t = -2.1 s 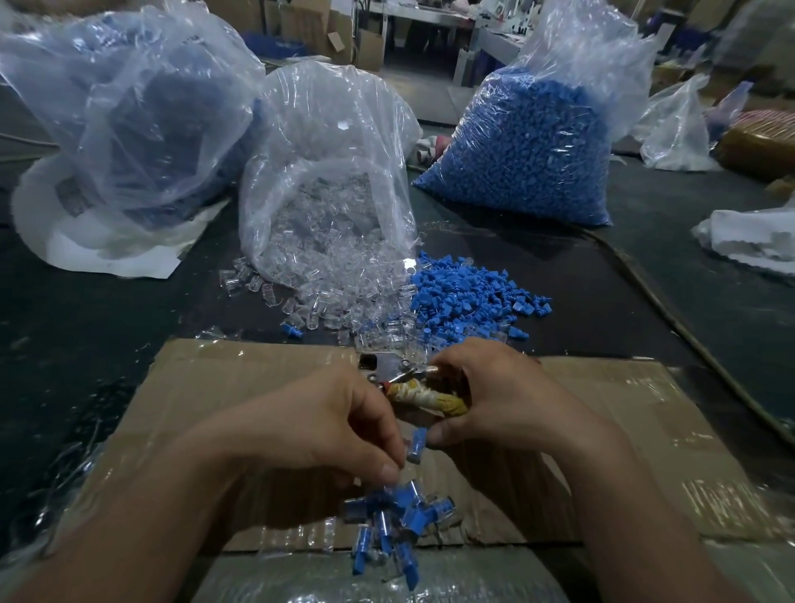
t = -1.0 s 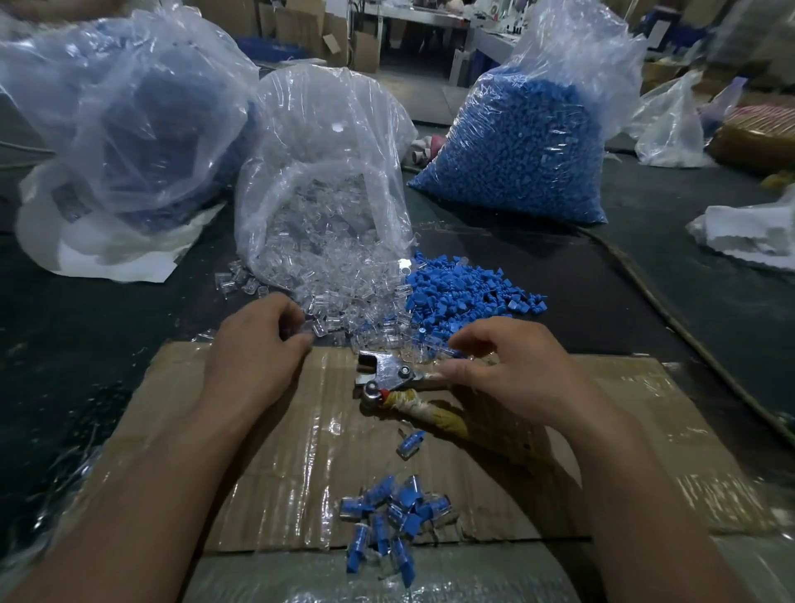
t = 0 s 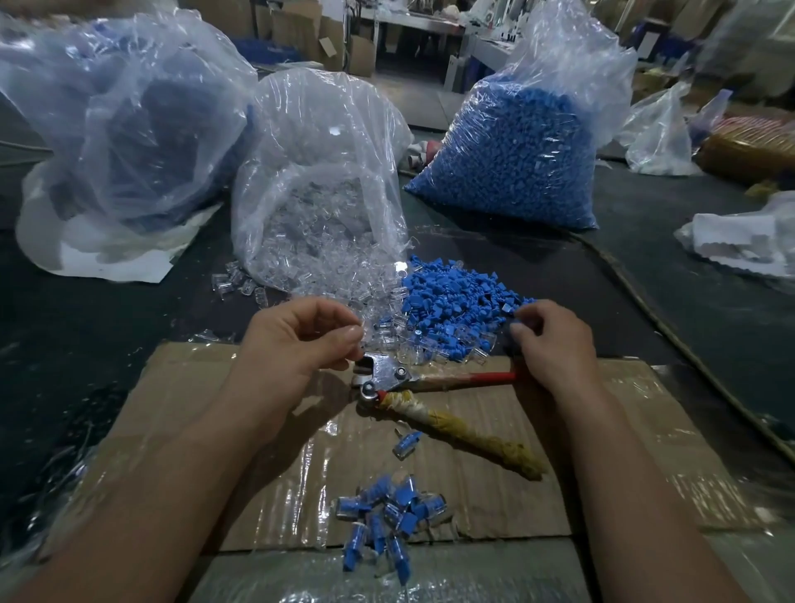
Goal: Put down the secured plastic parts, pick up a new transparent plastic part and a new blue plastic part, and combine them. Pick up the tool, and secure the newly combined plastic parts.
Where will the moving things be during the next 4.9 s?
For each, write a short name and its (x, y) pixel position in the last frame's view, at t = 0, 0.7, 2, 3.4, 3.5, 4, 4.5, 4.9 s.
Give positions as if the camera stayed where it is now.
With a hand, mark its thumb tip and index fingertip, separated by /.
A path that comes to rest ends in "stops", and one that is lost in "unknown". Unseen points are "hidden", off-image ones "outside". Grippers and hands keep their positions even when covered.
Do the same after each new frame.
metal pliers with red and yellow-wrapped handles: (429, 402) (429, 402) (429, 402) (416, 397) (418, 398) (420, 377) (429, 325) (414, 339)
small transparent plastic part: (359, 328) (374, 339) (379, 358) (362, 342) (360, 341) (349, 330) (349, 322) (351, 320)
small blue plastic part: (513, 322) (392, 344) (385, 358) (365, 333) (363, 332) (350, 322) (349, 313) (348, 310)
left hand: (361, 339)/(363, 327) (378, 353)/(380, 336) (381, 367)/(388, 357) (361, 344)/(366, 340) (356, 340)/(359, 334) (343, 330)/(348, 324) (342, 321)/(346, 315) (343, 317)/(347, 312)
right hand: (512, 319)/(510, 311) (378, 358)/(378, 320) (373, 373)/(368, 330) (432, 407)/(441, 371) (432, 443)/(433, 367) (436, 388)/(435, 378) (416, 346)/(442, 341) (403, 361)/(421, 343)

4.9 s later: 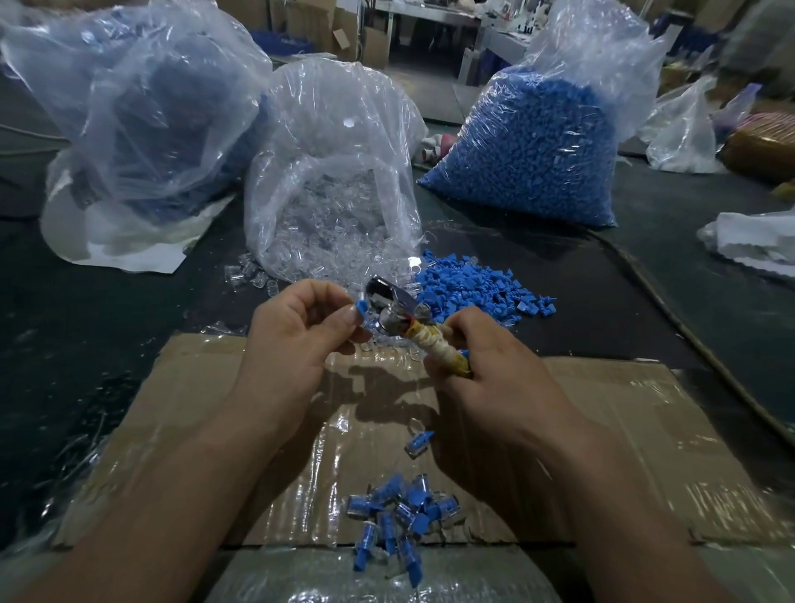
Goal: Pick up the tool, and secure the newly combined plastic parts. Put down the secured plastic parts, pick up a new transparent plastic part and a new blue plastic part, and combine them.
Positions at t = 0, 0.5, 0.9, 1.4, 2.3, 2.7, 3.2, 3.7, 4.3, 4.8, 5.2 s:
metal pliers with red and yellow-wrapped handles: (430, 337) (428, 344) (429, 345) (429, 363) (428, 396) (428, 402) stops
small transparent plastic part: (364, 316) (366, 320) (366, 320) (350, 315) (409, 466) stops
small blue plastic part: (361, 306) (362, 313) (362, 312) (352, 305) (399, 466) stops
small transparent plastic part: hidden hidden hidden hidden hidden (321, 328) (395, 332) (384, 337) (392, 334) (385, 327) (404, 342)
small blue plastic part: hidden hidden hidden hidden hidden hidden (397, 348) (435, 325) (410, 338) (400, 329) (407, 331)
left hand: (356, 312)/(361, 308) (358, 316)/(362, 312) (356, 315)/(363, 315) (349, 313)/(351, 311) (314, 321)/(310, 287) (321, 316)/(324, 309) (390, 340)/(396, 332) (375, 334)/(375, 333) (389, 343)/(394, 321) (375, 330)/(375, 326) (404, 342)/(406, 330)
right hand: (417, 359)/(435, 341) (415, 365)/(431, 352) (417, 369)/(437, 364) (427, 385)/(424, 356) (412, 411)/(416, 356) (431, 373)/(438, 355) (380, 362)/(399, 334) (417, 327)/(420, 323) (392, 346)/(392, 334) (403, 342)/(393, 317) (410, 334)/(405, 318)

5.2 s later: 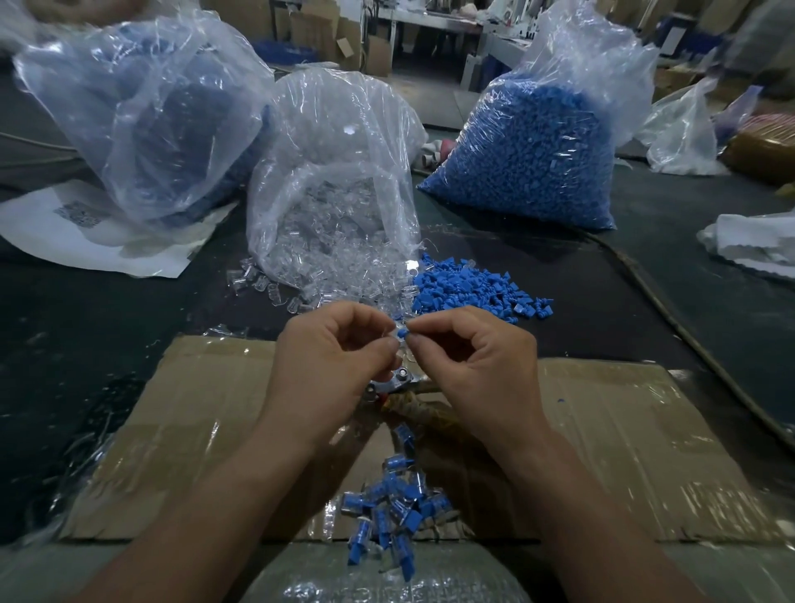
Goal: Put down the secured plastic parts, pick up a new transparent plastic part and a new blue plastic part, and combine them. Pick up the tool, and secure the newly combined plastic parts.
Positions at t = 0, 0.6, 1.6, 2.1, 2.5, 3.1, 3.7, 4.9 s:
metal pliers with red and yellow-wrapped handles: (420, 403) (420, 403) (420, 403) (425, 400) (427, 385) (446, 326) (432, 342) (436, 381)
small transparent plastic part: (399, 342) (397, 335) (393, 353) (367, 334) (367, 332) (356, 318) (365, 321) (377, 345)
small blue plastic part: (402, 331) hidden (398, 353) (370, 324) (369, 323) (356, 308) (361, 314) (375, 335)
left hand: (400, 342)/(400, 330) (408, 347)/(401, 340) (396, 364)/(394, 356) (368, 340)/(364, 329) (368, 338)/(365, 326) (357, 318)/(355, 310) (360, 319)/(360, 312) (366, 346)/(365, 337)
right hand: (405, 334)/(399, 319) (396, 345)/(389, 323) (391, 363)/(384, 328) (428, 458)/(417, 364) (443, 392)/(427, 378) (437, 342)/(452, 336) (419, 359)/(433, 338) (424, 407)/(416, 360)

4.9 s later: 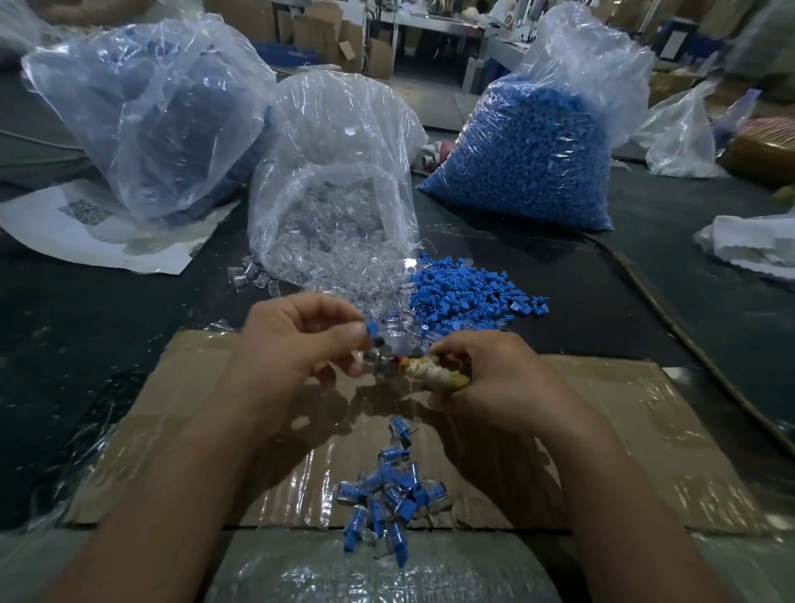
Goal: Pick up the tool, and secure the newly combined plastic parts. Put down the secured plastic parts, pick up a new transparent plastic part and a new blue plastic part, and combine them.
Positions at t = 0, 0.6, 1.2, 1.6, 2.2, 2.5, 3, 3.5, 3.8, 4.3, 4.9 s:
metal pliers with red and yellow-wrapped handles: (430, 372) (428, 397) (432, 403) stops
small transparent plastic part: hidden hidden (348, 336) (347, 319) (371, 328) (376, 328) (382, 330) (387, 335) (391, 341) (393, 341) (393, 348)
small blue plastic part: hidden hidden hidden hidden hidden hidden (502, 315) (397, 326) (396, 335) (396, 334) (398, 345)
left hand: (363, 339)/(362, 331) (345, 331)/(346, 326) (347, 328)/(353, 320) (347, 324)/(351, 308) (369, 335)/(375, 322) (373, 337)/(377, 323) (377, 340)/(381, 329) (384, 342)/(387, 327) (394, 347)/(397, 331) (392, 349)/(399, 340) (392, 359)/(393, 347)
right hand: (420, 401)/(412, 355) (411, 430)/(405, 357) (445, 351)/(449, 331) (503, 314)/(505, 322) (491, 340)/(485, 321) (486, 330)/(483, 327) (499, 309)/(495, 308) (403, 335)/(395, 323) (399, 342)/(394, 335) (385, 344)/(387, 331) (385, 368)/(382, 335)

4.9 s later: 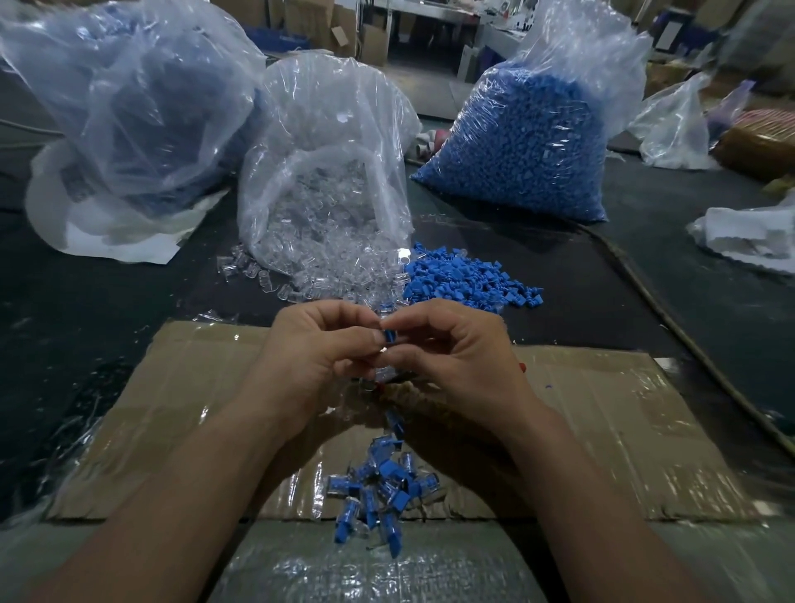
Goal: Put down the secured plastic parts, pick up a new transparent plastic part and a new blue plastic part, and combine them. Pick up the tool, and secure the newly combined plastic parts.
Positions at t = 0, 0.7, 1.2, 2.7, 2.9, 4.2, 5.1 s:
metal pliers with red and yellow-wrapped handles: (412, 394) (412, 394) (418, 391) (425, 324) (425, 326) (433, 361) (428, 380)
small transparent plastic part: (385, 338) (392, 339) (363, 320) (361, 306) (363, 310) (388, 368) (447, 453)
small blue plastic part: (390, 336) (397, 339) (364, 311) (358, 296) (361, 300) (398, 369) (442, 447)
left hand: (384, 350)/(386, 338) (392, 351)/(391, 339) (362, 324)/(362, 314) (352, 301)/(357, 297) (356, 303)/(361, 298) (382, 368)/(388, 358) (348, 329)/(374, 306)
right hand: (378, 358)/(374, 325) (389, 345)/(384, 319) (416, 380)/(432, 349) (408, 342)/(431, 320) (406, 343)/(430, 322) (425, 385)/(423, 350) (407, 396)/(411, 346)

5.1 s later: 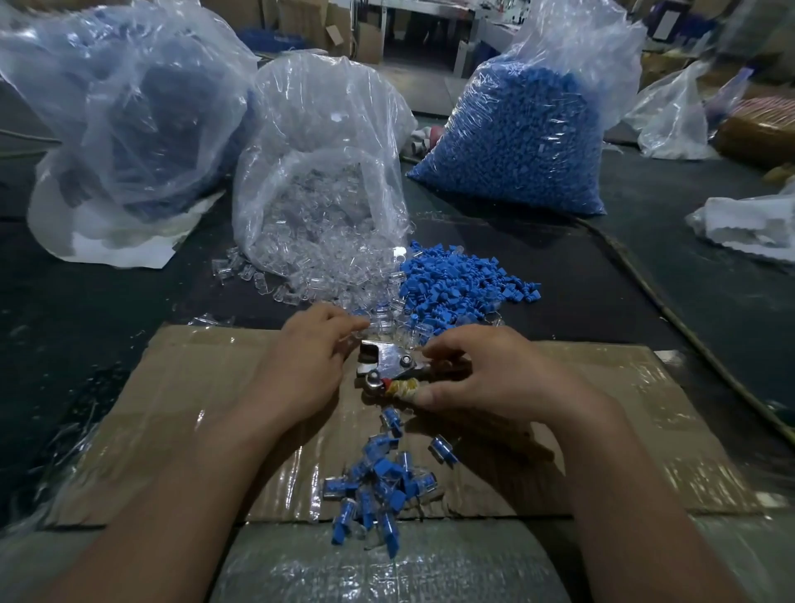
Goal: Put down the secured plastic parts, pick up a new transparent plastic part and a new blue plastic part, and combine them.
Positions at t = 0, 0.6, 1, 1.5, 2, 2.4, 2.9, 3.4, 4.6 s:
small transparent plastic part: hidden (346, 314) (352, 311) (366, 315) (389, 332) (395, 340) (385, 321) (386, 324) (377, 338)
small blue plastic part: hidden hidden hidden (464, 305) (400, 327) (400, 332) (388, 311) (389, 320) (381, 329)
left hand: (345, 330)/(371, 305) (343, 320)/(352, 283) (363, 320)/(361, 303) (367, 333)/(371, 299) (396, 353)/(399, 315) (399, 359)/(407, 321) (380, 334)/(384, 319) (388, 331)/(387, 321) (378, 339)/(381, 333)
right hand: (405, 396)/(409, 345) (492, 292)/(492, 302) (442, 340)/(446, 336) (458, 302)/(459, 304) (400, 327)/(406, 328) (392, 334)/(399, 336) (381, 327)/(374, 298) (379, 336)/(377, 306) (389, 350)/(394, 298)

